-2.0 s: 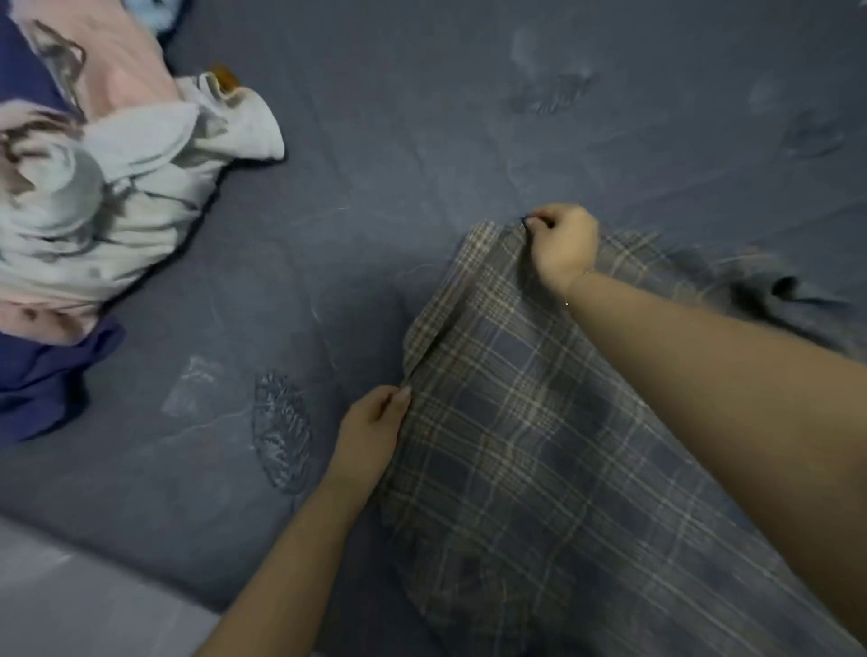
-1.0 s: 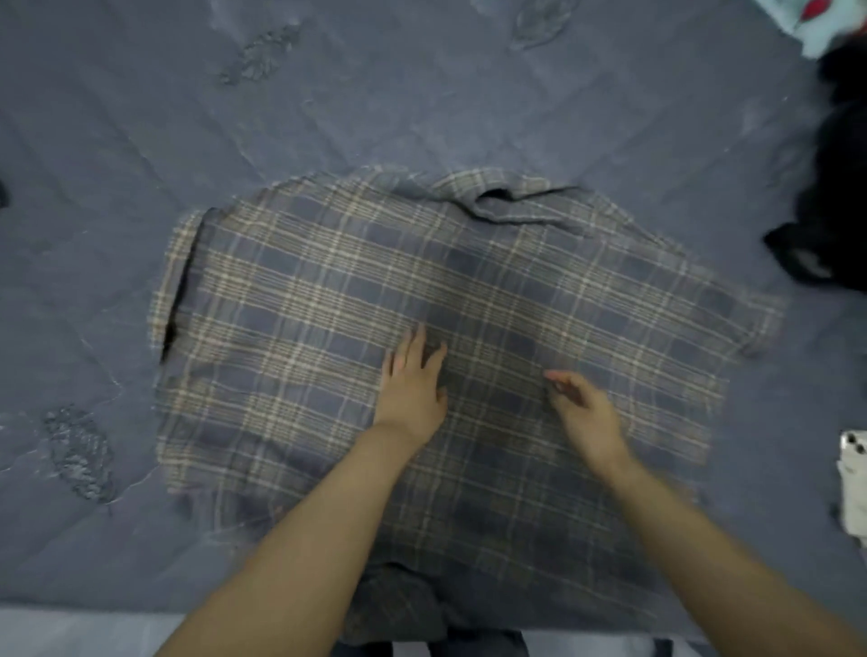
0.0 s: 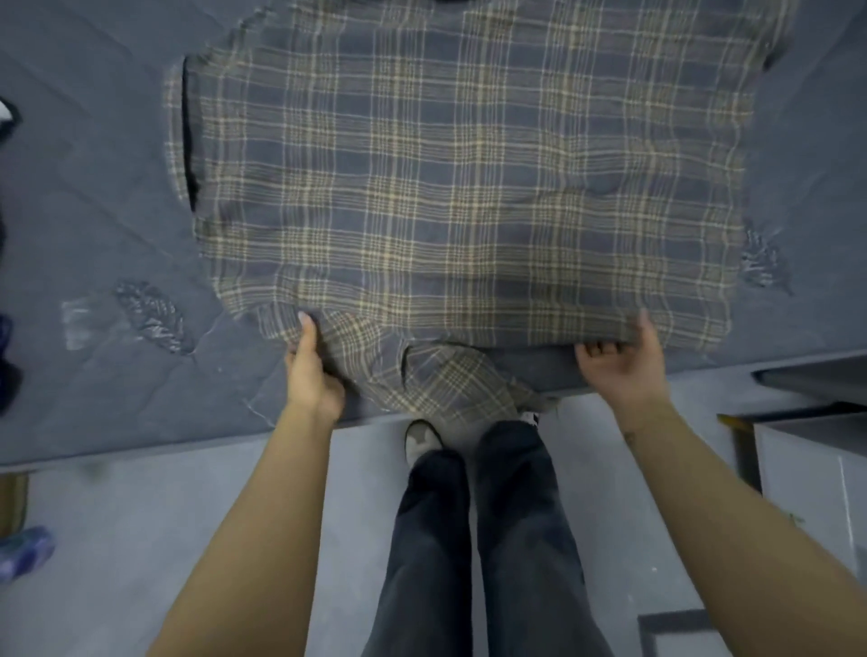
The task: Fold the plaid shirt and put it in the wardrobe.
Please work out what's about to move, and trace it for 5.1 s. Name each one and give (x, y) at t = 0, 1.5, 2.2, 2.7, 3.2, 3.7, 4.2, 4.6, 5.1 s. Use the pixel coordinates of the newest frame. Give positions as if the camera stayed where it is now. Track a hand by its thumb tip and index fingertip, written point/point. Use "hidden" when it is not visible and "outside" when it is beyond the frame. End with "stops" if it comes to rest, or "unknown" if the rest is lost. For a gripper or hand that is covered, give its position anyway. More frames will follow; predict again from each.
gray and yellow plaid shirt: (467, 183) (475, 209) (480, 134) (483, 143) (472, 149) (472, 149) (492, 146) (479, 134) (484, 141)
left hand: (312, 314)/(320, 326) (291, 376)/(301, 380) (270, 212)/(282, 210) (342, 180)/(302, 197) (529, 249)/(521, 205) (426, 224)/(445, 210) (252, 241)/(218, 226) (217, 235)/(210, 254) (326, 198)/(329, 203)
right hand: (633, 306)/(606, 309) (626, 339)/(609, 339) (735, 237)/(727, 229) (690, 183)/(683, 187) (651, 227)/(656, 189) (597, 271)/(587, 252) (385, 333)/(382, 346) (464, 115)/(476, 124) (447, 189)/(441, 219)

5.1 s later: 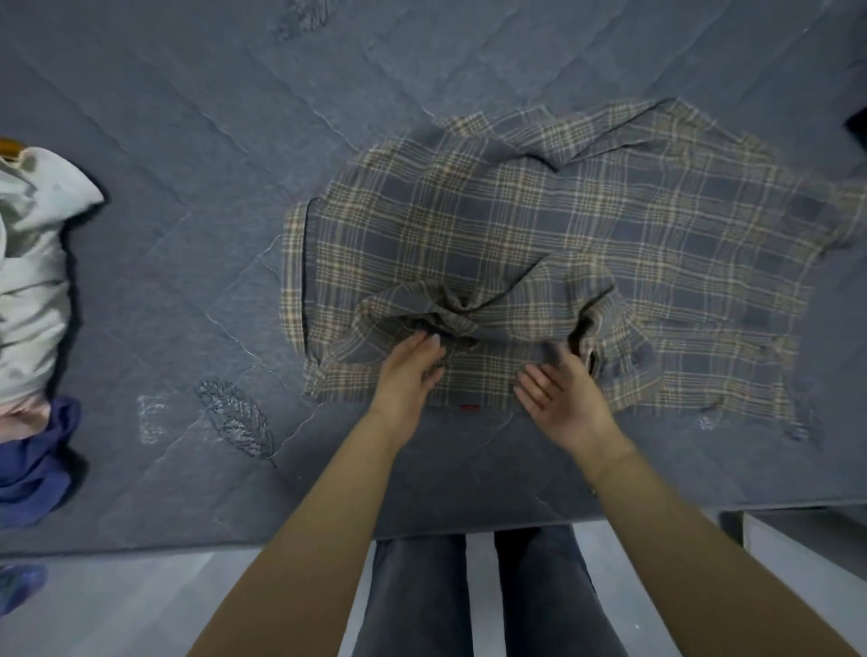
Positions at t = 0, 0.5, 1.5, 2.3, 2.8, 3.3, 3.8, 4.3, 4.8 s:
left hand: (439, 345)/(431, 335) (436, 252)/(464, 283) (464, 277)/(479, 265) (486, 344)/(496, 342) (394, 344)/(374, 315) (333, 356)/(328, 348) (313, 360)/(313, 359) (359, 371)/(357, 362) (441, 343)/(445, 341)
right hand: (551, 345)/(532, 358) (779, 230)/(726, 211) (820, 271)/(786, 251) (746, 398)/(731, 391) (549, 335)/(544, 322) (511, 259)/(523, 256) (499, 381)/(478, 332) (532, 398)/(511, 372) (682, 381)/(673, 381)

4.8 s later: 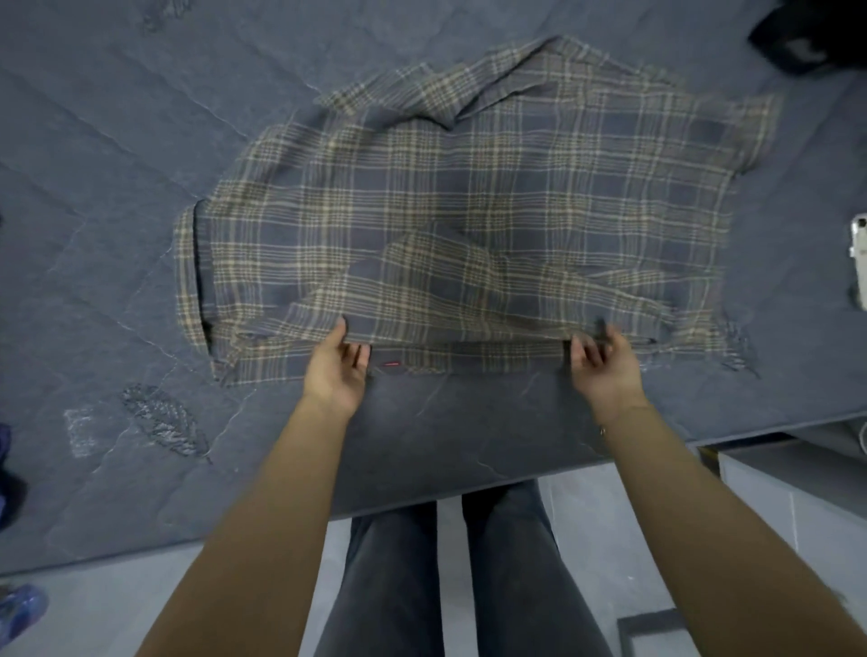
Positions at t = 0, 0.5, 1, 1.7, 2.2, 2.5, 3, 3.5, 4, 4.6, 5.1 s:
gray and yellow plaid shirt: (474, 224) (484, 224) (510, 223) (546, 209) (538, 204) (533, 203) (523, 207) (526, 207) (526, 207) (528, 205) (495, 239)
left hand: (351, 319)/(359, 317) (348, 339)/(351, 333) (459, 346)/(458, 342) (553, 281)/(549, 281) (535, 275)/(532, 265) (527, 253)/(519, 256) (552, 340)/(562, 277) (498, 276)/(477, 231) (552, 139)/(549, 114) (527, 96)/(519, 87) (516, 235)/(519, 233)
right hand: (601, 326)/(592, 327) (682, 318)/(687, 323) (688, 332)/(701, 357) (707, 284)/(724, 299) (753, 256)/(737, 283) (763, 268)/(725, 298) (698, 317)/(705, 322) (616, 322)/(620, 283) (680, 160)/(676, 139) (693, 103)/(688, 95) (706, 274)/(705, 245)

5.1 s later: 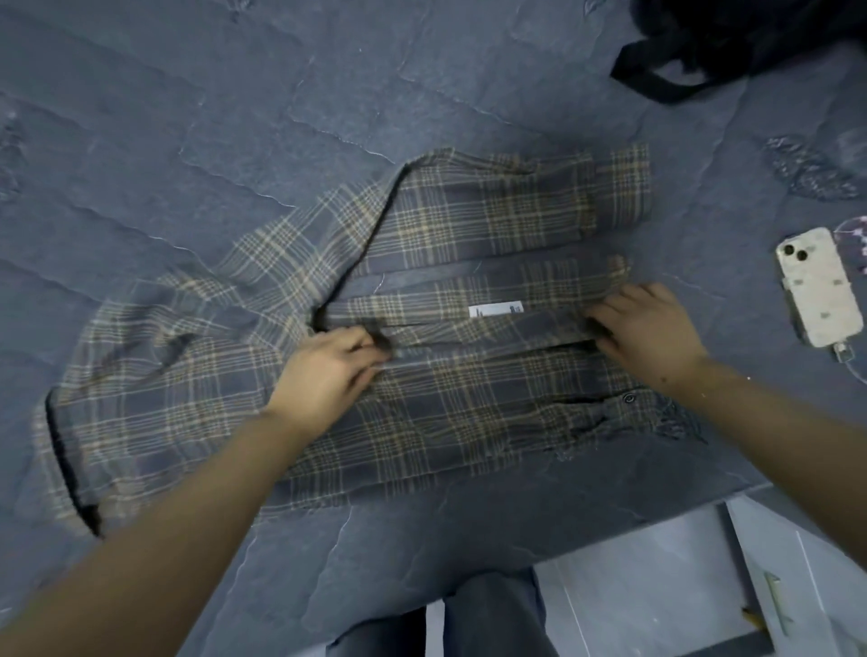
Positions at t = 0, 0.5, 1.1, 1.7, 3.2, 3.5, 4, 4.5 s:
gray and yellow plaid shirt: (359, 366) (352, 358) (346, 364) (349, 370) (349, 370) (349, 370) (326, 390) (344, 396)
left hand: (373, 365)/(380, 359) (400, 352)/(412, 337) (411, 405)/(419, 389) (412, 397)/(416, 393) (448, 353)/(438, 305) (286, 316)/(300, 302) (107, 319)/(108, 351) (157, 425)/(155, 399)
right hand: (611, 348)/(602, 318) (543, 361)/(529, 329) (560, 377)/(579, 393) (610, 276)/(618, 300) (538, 311)/(566, 267) (405, 331)/(405, 314) (296, 304)/(305, 313) (360, 362)/(357, 380)

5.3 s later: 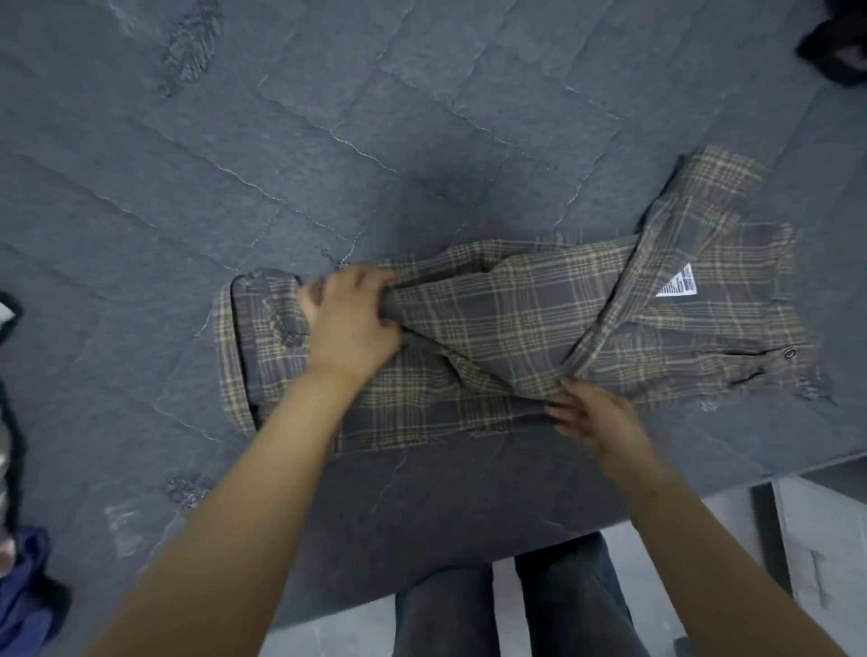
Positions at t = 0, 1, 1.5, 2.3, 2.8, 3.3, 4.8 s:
gray and yellow plaid shirt: (515, 332) (530, 336) (561, 342) (527, 334) (519, 341) (536, 343) (514, 339)
left hand: (386, 317)/(391, 274) (485, 319)/(467, 287) (476, 368)/(463, 353) (482, 346)/(479, 369) (473, 389)/(464, 405) (513, 329)/(494, 291) (268, 265)/(262, 265)
right hand: (560, 382)/(556, 387) (805, 342)/(805, 339) (849, 290)/(797, 267) (728, 296)/(703, 309) (737, 337)/(720, 347) (746, 273)/(750, 239) (420, 268)/(434, 267)

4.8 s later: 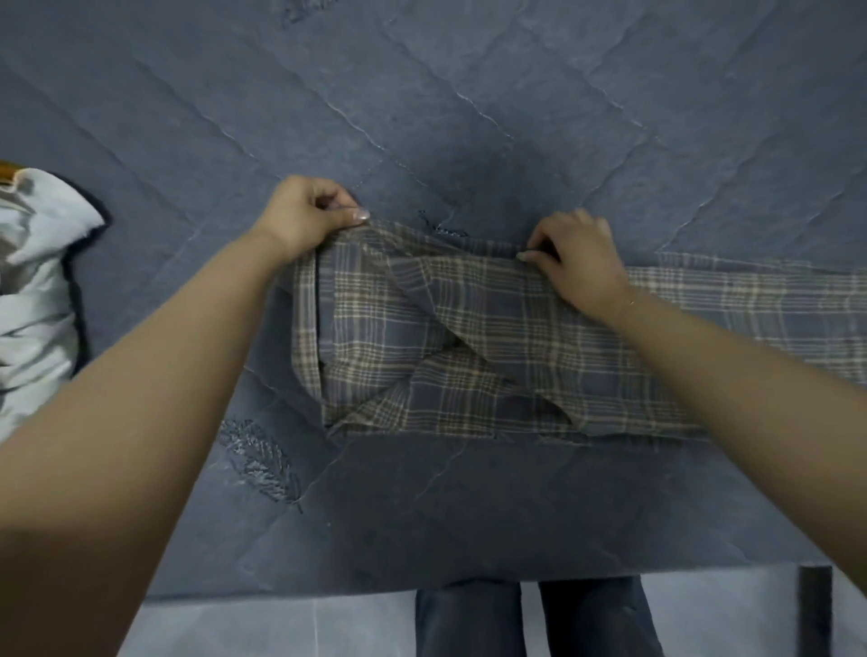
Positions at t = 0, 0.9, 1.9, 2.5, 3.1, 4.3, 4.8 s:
gray and yellow plaid shirt: (616, 345) (619, 349) (699, 371) (719, 368) (486, 340) (598, 385) (554, 338)
left hand: (365, 217)/(357, 216) (463, 316)/(437, 238) outside (859, 224)/outside (310, 262)/(328, 259) (408, 132)/(434, 235) (484, 456)/(472, 451)
right hand: (523, 249)/(536, 251) (634, 311)/(652, 265) outside outside (363, 401)/(365, 391) (751, 315)/(683, 316) (646, 426)/(650, 420)

